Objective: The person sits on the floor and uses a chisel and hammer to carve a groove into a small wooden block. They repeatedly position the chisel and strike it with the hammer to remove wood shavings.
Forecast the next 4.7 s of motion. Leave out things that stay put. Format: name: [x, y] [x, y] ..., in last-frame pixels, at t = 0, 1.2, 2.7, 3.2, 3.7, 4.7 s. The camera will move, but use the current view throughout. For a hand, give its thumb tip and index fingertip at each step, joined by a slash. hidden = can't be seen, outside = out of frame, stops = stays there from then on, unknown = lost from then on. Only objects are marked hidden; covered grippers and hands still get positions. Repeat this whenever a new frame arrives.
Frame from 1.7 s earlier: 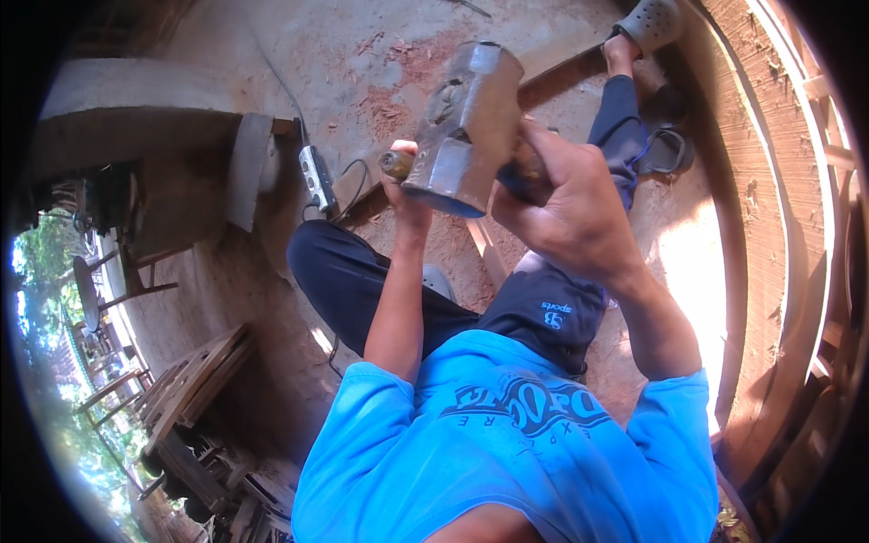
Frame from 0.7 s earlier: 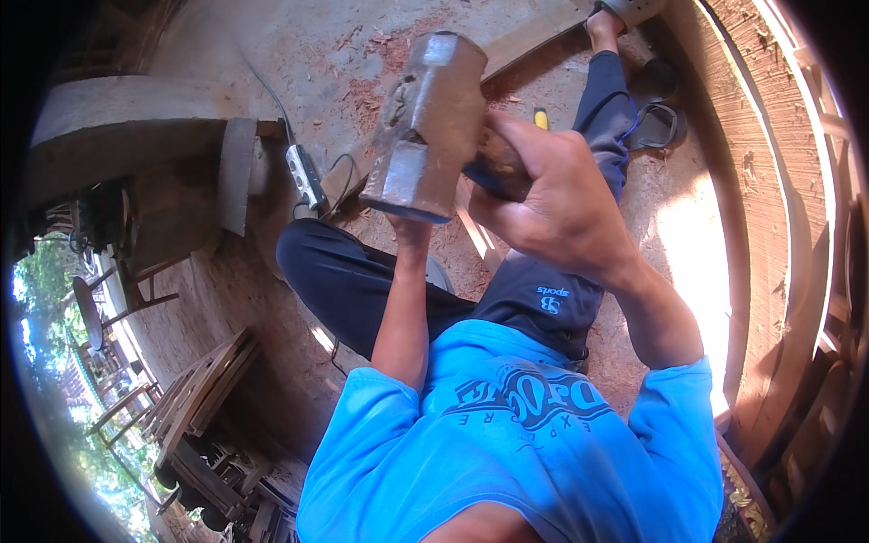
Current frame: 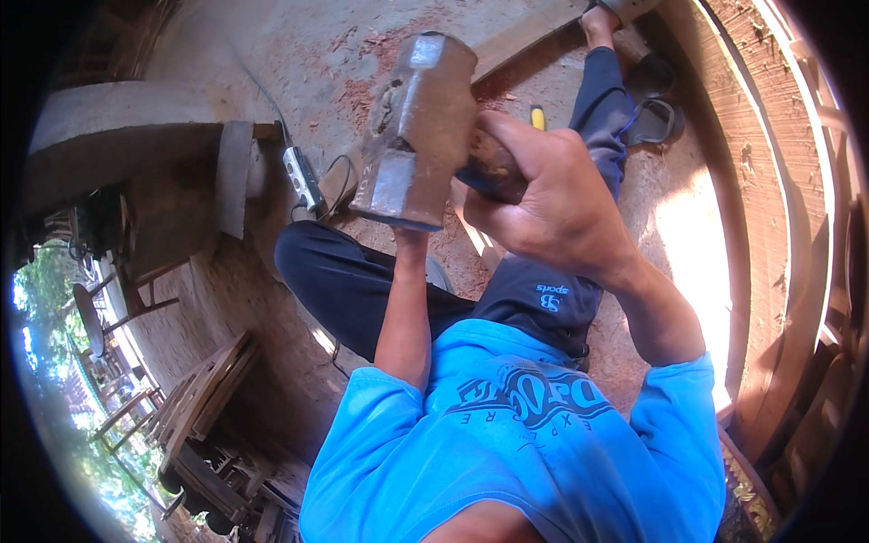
short-handled sledge hammer: [424, 134] [329, 127] [526, 158] [434, 107] [495, 125] [500, 142]
wide chisel with olive-brown handle: hidden hidden [381, 171] [379, 126] [378, 87] [379, 172]
left hand: [420, 172]/[407, 154] [435, 161]/[413, 142] [408, 148]/[401, 159] [420, 148]/[407, 133] [410, 74]/[401, 90] [405, 144]/[397, 158]
right hand: [474, 190]/[457, 131] [428, 163]/[429, 138] [536, 208]/[537, 177] [469, 191]/[473, 141] [517, 176]/[528, 158] [504, 195]/[500, 154]

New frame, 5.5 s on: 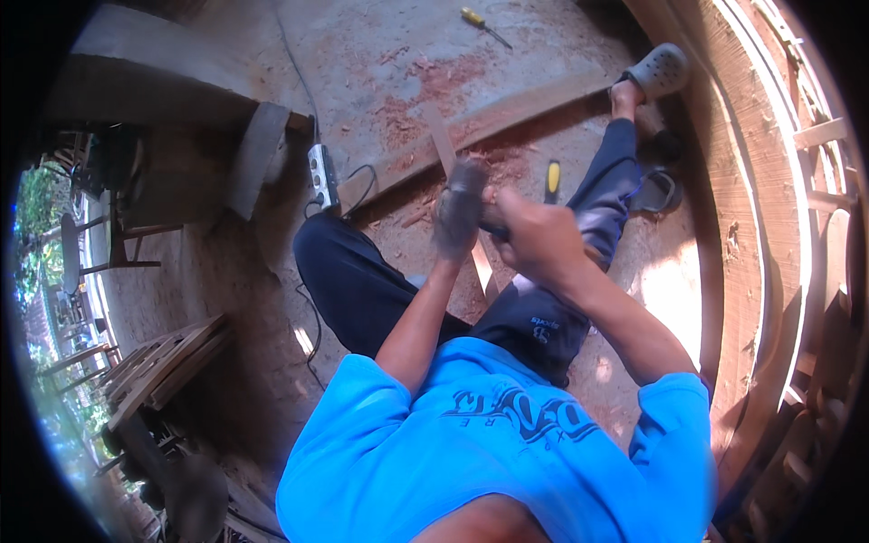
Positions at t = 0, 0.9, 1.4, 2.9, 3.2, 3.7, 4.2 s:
short-handled sledge hammer: [464, 208] [557, 223] [553, 226] [558, 244] [551, 252] [549, 254] [557, 213]
wide chisel with olive-brown handle: hidden [420, 162] [422, 160] [436, 125] [461, 135] [467, 139] [463, 153]
left hand: [485, 212]/[473, 219] [448, 148]/[439, 158] [450, 148]/[442, 157] [477, 131]/[456, 129] [500, 144]/[475, 145] [502, 151]/[478, 149] [494, 165]/[475, 162]
right hand: [492, 231]/[497, 198] [556, 260]/[557, 242] [553, 266]/[555, 246] [554, 281]/[557, 277] [549, 288]/[551, 282] [547, 288]/[549, 280] [553, 249]/[556, 238]

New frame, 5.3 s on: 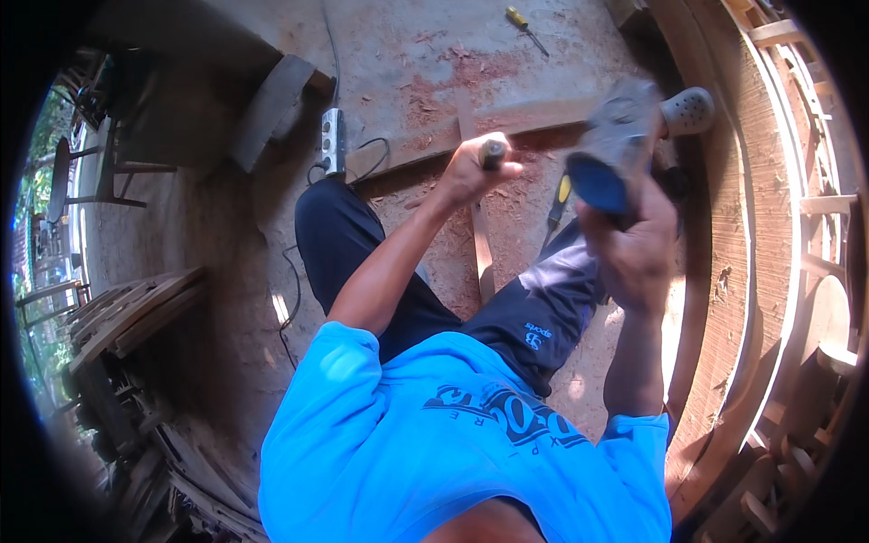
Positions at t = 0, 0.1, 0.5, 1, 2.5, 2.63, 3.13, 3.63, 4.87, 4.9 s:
short-handled sledge hammer: [615, 152] [689, 150] [529, 170] [668, 186] [520, 210] stops
wide chisel with olive-brown handle: [492, 155] [488, 166] [467, 152] [475, 186] [427, 142] [432, 150] [422, 197] stops
narrow chisel with yellow and black handle: [561, 197] [561, 197] [561, 197] [561, 197] [563, 199] [565, 185] [570, 185] [564, 168] [471, 109] [472, 118]
left hand: [520, 169]/[501, 164] [522, 182]/[505, 177] [503, 168]/[494, 163] [506, 199]/[497, 191] [440, 150]/[422, 145] [441, 160]/[423, 155] [481, 201]/[469, 206] [397, 152]/[376, 145] [496, 119]/[490, 118] [496, 121]/[487, 120]
right hand: [584, 212]/[593, 177] [603, 200]/[620, 162] [528, 219]/[533, 176] [564, 204]/[570, 178] [559, 187]/[579, 184] [559, 170]/[577, 161] [573, 166]/[592, 152] [574, 156]/[585, 158] [500, 129]/[517, 110] [515, 128]/[528, 114]

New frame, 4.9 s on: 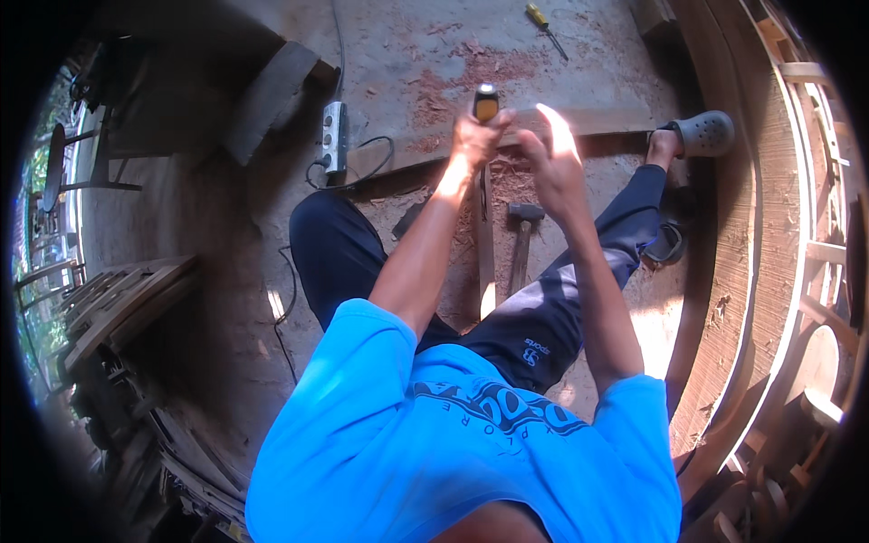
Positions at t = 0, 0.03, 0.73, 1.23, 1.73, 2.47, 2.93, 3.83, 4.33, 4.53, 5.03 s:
short-handled sledge hammer: [525, 221] [525, 221] [525, 221] [525, 221] [525, 221] [539, 188] [503, 115] [559, 266] [554, 261] [549, 256] [552, 251]
narrow chisel with yellow and black handle: [485, 111] [485, 120] [476, 96] [475, 102] [427, 109] [489, 149] [494, 144] [488, 124] [477, 128] [424, 105] [473, 149]
left hand: [511, 125]/[504, 124] [510, 127]/[501, 125] [490, 89]/[471, 101] [480, 85]/[488, 110] [422, 90]/[431, 95] [518, 145]/[501, 135] [520, 153]/[511, 147] [511, 105]/[494, 113] [509, 123]/[492, 128] [440, 76]/[436, 84] [508, 147]/[490, 147]
right hand: [517, 142]/[535, 119] [533, 142]/[547, 125] [542, 217]/[540, 216] [481, 224]/[504, 223] [558, 195]/[571, 182] [525, 210]/[534, 210] [537, 163]/[540, 145] [543, 301]/[548, 304] [538, 293]/[544, 296] [533, 288]/[539, 293] [549, 289]/[559, 288]

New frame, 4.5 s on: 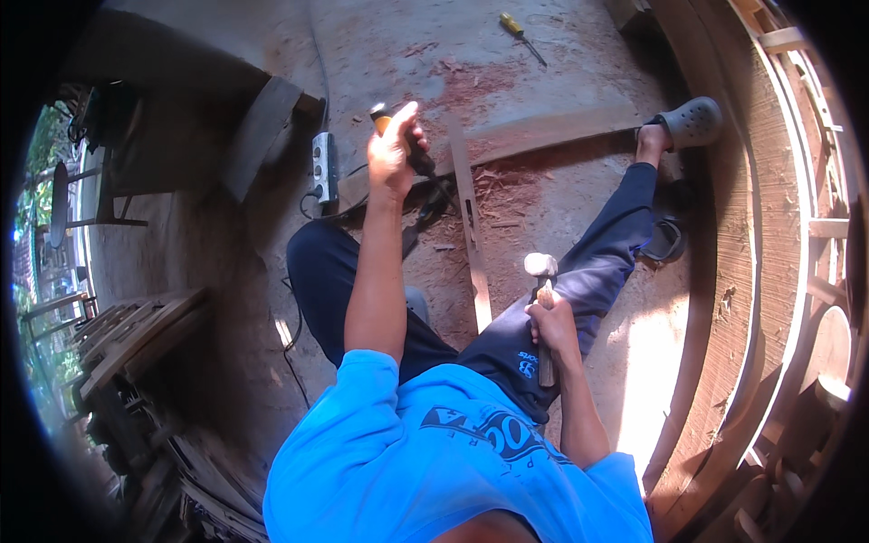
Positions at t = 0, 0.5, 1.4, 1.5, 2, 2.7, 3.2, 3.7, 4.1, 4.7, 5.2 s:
short-handled sledge hammer: [542, 273] [541, 270] [495, 396] [487, 337] [568, 285] [573, 310] [564, 306] [571, 287] [565, 284] stops
narrow chisel with yellow and black handle: [399, 137] [450, 177] [475, 251] [476, 251] [465, 186] [460, 166] [449, 113] [460, 138] [419, 141] [421, 177] [424, 186]
left hand: [411, 107]/[408, 116] [484, 171]/[466, 173] [501, 244]/[490, 235] [501, 247]/[491, 239] [493, 173]/[484, 185] [487, 153]/[476, 170] [474, 105]/[467, 119] [448, 105]/[463, 129] [452, 141]/[435, 146] [434, 178]/[421, 172] [435, 167]/[435, 167]
right hand: [528, 307]/[534, 311] [540, 308]/[551, 306] [505, 347]/[515, 332] [502, 313]/[511, 294] [552, 313]/[557, 316] [556, 342]/[562, 343] [552, 335]/[556, 337] [555, 319]/[560, 321] stops

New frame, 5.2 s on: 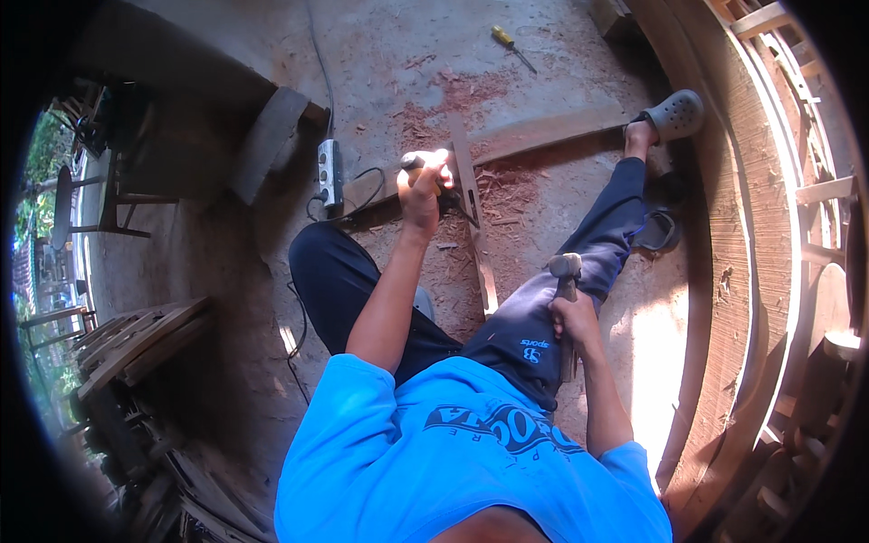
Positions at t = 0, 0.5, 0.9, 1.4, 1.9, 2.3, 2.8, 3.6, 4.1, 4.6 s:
short-handled sledge hammer: [565, 273] [591, 232] [851, 239] [618, 211] [580, 286] [575, 278] [580, 273] [572, 268] [787, 152] [578, 147]
narrow chisel with yellow and black handle: [429, 178] [490, 191] [488, 212] [468, 156] [489, 300] [495, 298] [486, 233] [444, 203] [478, 224] [487, 222]
left hand: [439, 159]/[439, 160] [526, 193]/[506, 201] [517, 208]/[502, 213] [503, 164]/[492, 174] [519, 293]/[505, 291] [495, 298]/[492, 290] [501, 218]/[498, 216] [479, 202]/[465, 202] [513, 232]/[497, 228] [512, 226]/[502, 225]
right hand: [553, 303]/[559, 307] [576, 269]/[583, 269] [679, 206]/[679, 191] [602, 260]/[603, 249] [569, 317]/[573, 315] [568, 311]/[570, 309] [570, 306]/[574, 305] [563, 299]/[569, 299] [670, 201]/[688, 193] [565, 220]/[567, 200]

